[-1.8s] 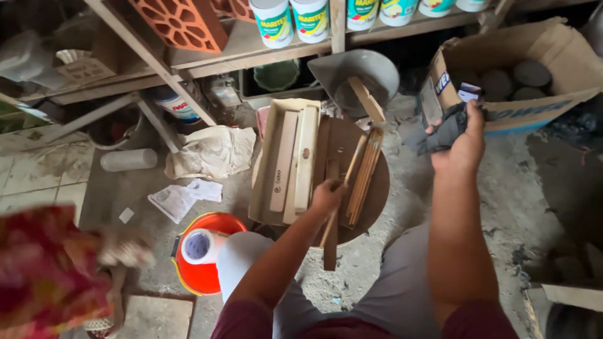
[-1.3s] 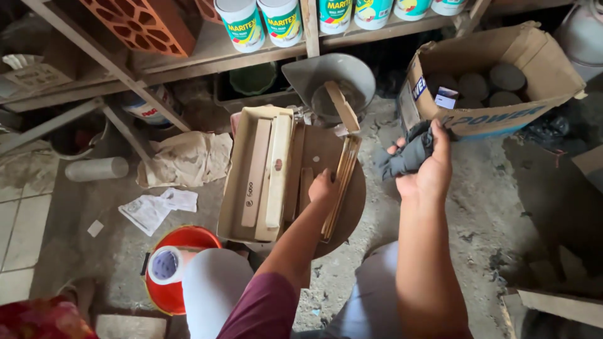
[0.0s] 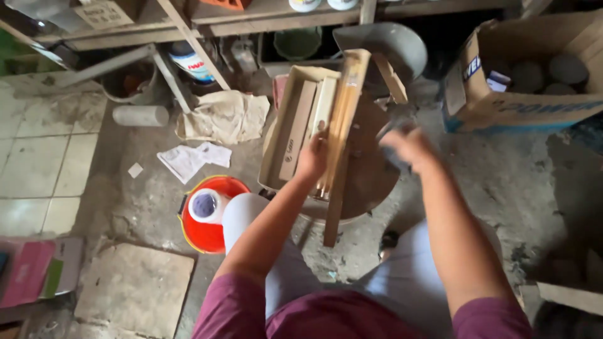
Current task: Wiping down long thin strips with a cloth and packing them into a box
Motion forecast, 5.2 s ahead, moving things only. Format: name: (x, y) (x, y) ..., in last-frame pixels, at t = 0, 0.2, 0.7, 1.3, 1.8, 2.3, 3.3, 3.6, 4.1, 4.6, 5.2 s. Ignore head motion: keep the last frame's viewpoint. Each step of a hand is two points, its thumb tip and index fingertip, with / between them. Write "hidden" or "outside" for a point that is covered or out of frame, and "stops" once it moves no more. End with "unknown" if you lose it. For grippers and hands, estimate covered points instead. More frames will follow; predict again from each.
dark grey cloth: hidden (330, 174) (295, 138) (283, 158) stops
bundle of thin wooden sticks: (340, 130) (302, 128) (284, 120) (281, 124) (289, 131) (317, 136) (351, 147) (354, 139) (356, 129) (355, 134) hidden
long narrow white box lid with oval label: (341, 125) (300, 123) (279, 116) (274, 122) (281, 129) (310, 137) (343, 147) (342, 147) (339, 148) (339, 148) (331, 142)
long narrow plain cardboard box base: (335, 202) (335, 202) (335, 202) (324, 211) (358, 184) (384, 133) (347, 122) (343, 124) (340, 127) (334, 131) (302, 130)
left hand: (325, 141)/(326, 134) (296, 137)/(289, 127) (293, 144)/(279, 131) (269, 132)/(291, 132) (277, 135)/(307, 142) (305, 141)/(320, 152) (340, 158)/(346, 146) (342, 158)/(343, 146) (346, 157)/(343, 145) (345, 153)/(342, 143) (334, 147)/(338, 138)
right hand: (380, 135)/(387, 138) (346, 179)/(360, 171) (339, 142)/(362, 137) (342, 207)/(347, 200) (360, 172)/(369, 172) (406, 110)/(395, 109) (363, 117)/(381, 93) (365, 117)/(378, 95) (370, 114)/(377, 89) (363, 124)/(372, 95) (342, 136)/(354, 105)

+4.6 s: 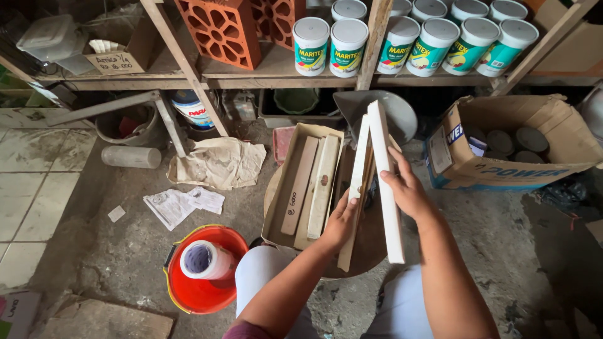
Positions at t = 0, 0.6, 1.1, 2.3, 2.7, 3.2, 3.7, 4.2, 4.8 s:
bundle of thin wooden sticks: (369, 179) hidden hidden (328, 187) (313, 200) (317, 205) (335, 219) (333, 223) (375, 237)
long narrow white box lid with oval label: (356, 192) (349, 186) (347, 185) (328, 182) (311, 193) (315, 199) (325, 208) (321, 212) (323, 213)
long narrow plain cardboard box base: (385, 182) (360, 180) (344, 177) (388, 208) (371, 245) (369, 251) stops
left hand: (359, 197)/(354, 186) (348, 190)/(349, 182) (347, 190)/(347, 181) (316, 182)/(338, 189) (301, 197)/(320, 202) (308, 204)/(324, 208) (326, 217)/(338, 220) (323, 219)/(323, 216) (333, 223)/(314, 213)
right hand: (379, 170)/(386, 145) (359, 180)/(369, 152) (353, 180)/(365, 153) (394, 195)/(383, 198) (359, 245)/(369, 243) (357, 226)/(358, 220) (337, 245)/(341, 219) (318, 239)/(325, 228) (362, 241)/(368, 240)

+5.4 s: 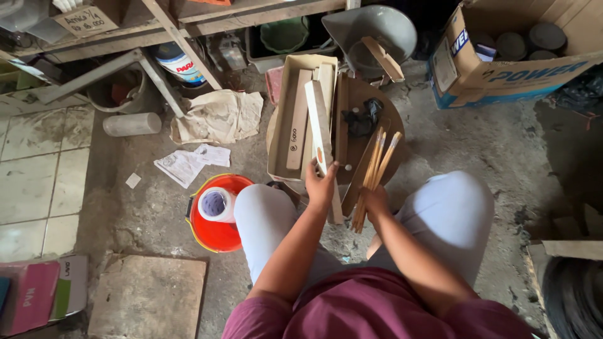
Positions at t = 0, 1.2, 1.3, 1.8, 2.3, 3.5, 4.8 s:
bundle of thin wooden sticks: (373, 179) (371, 163) (370, 163) (373, 157) (373, 157) (373, 157) (328, 75)
long narrow white box lid with oval label: (322, 153) (323, 155) (323, 155) (340, 157) (404, 166) (411, 164) (357, 132)
long narrow plain cardboard box base: (361, 172) (370, 164) (370, 164) (369, 166) (370, 160) (371, 158) (327, 92)
left hand: (336, 162)/(316, 158) (336, 160)/(318, 159) (336, 159)/(318, 159) (355, 174)/(336, 157) (356, 185)/(344, 180) (358, 202)/(350, 201) (331, 118)/(351, 126)
right hand: (359, 188)/(365, 186) (368, 175)/(372, 165) (368, 179)/(371, 169) (377, 180)/(384, 185) (389, 166)/(403, 163) (393, 153)/(420, 164) (340, 149)/(355, 150)

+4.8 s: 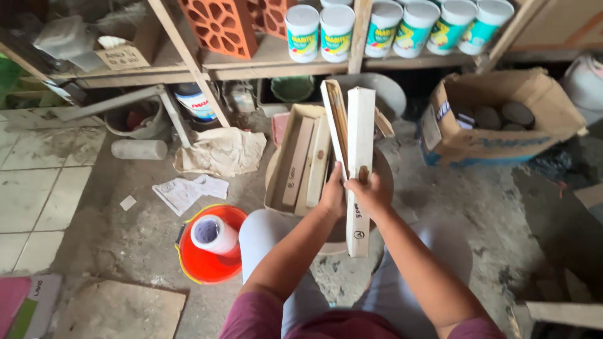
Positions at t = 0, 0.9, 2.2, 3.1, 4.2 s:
dark grey cloth: (368, 154) (368, 154) (368, 154) (368, 154) (333, 177)
bundle of thin wooden sticks: (337, 122) (331, 133) hidden hidden hidden
long narrow white box lid with oval label: (359, 171) (352, 140) (351, 157) (328, 167) (332, 167)
long narrow plain cardboard box base: (335, 137) (328, 142) (345, 160) hidden hidden
left hand: (337, 159)/(354, 168) (330, 154)/(338, 165) (354, 172)/(347, 158) (322, 162)/(328, 170) (321, 155)/(335, 162)
right hand: (343, 185)/(356, 187) (339, 146)/(352, 131) (338, 160)/(346, 157) (363, 130)/(378, 128) (337, 202)/(331, 188)

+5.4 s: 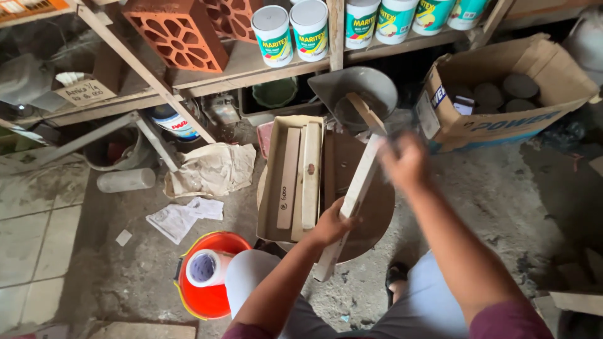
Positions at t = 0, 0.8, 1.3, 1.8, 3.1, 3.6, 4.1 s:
dark grey cloth: (399, 132) (406, 158) (357, 187) (305, 224) (351, 210) (238, 181) (111, 147)
long narrow white box lid with oval label: (351, 207) (360, 214) (346, 204) (290, 171) (290, 178) (297, 167) (301, 169)
left hand: (362, 221)/(349, 198) (369, 236)/(363, 222) (332, 190)/(350, 196) (287, 164)/(306, 176) (303, 179)/(281, 170) (307, 177)/(291, 168) (302, 187)/(292, 179)
right hand: (379, 143)/(392, 146) (409, 129)/(408, 130) (368, 166)/(364, 173) (313, 229)/(319, 222) (350, 195)/(358, 184) (335, 210)/(340, 202) (324, 222)/(330, 210)

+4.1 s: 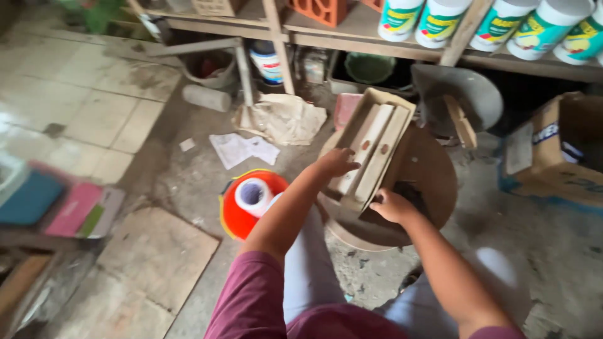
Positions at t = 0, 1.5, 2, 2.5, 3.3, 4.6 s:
long narrow white box lid with oval label: (366, 148) (158, 71) (122, 43) (63, 7) outside outside
open cardboard shoebox: (366, 151) (136, 50) (97, 21) outside outside outside
left hand: (360, 165)/(353, 154) (101, 102)/(104, 97) (31, 42)/(46, 45) outside/(7, 16) outside outside
right hand: (370, 205)/(378, 197) (172, 119)/(207, 101) (193, 100)/(199, 86) (113, 41)/(128, 23) outside outside

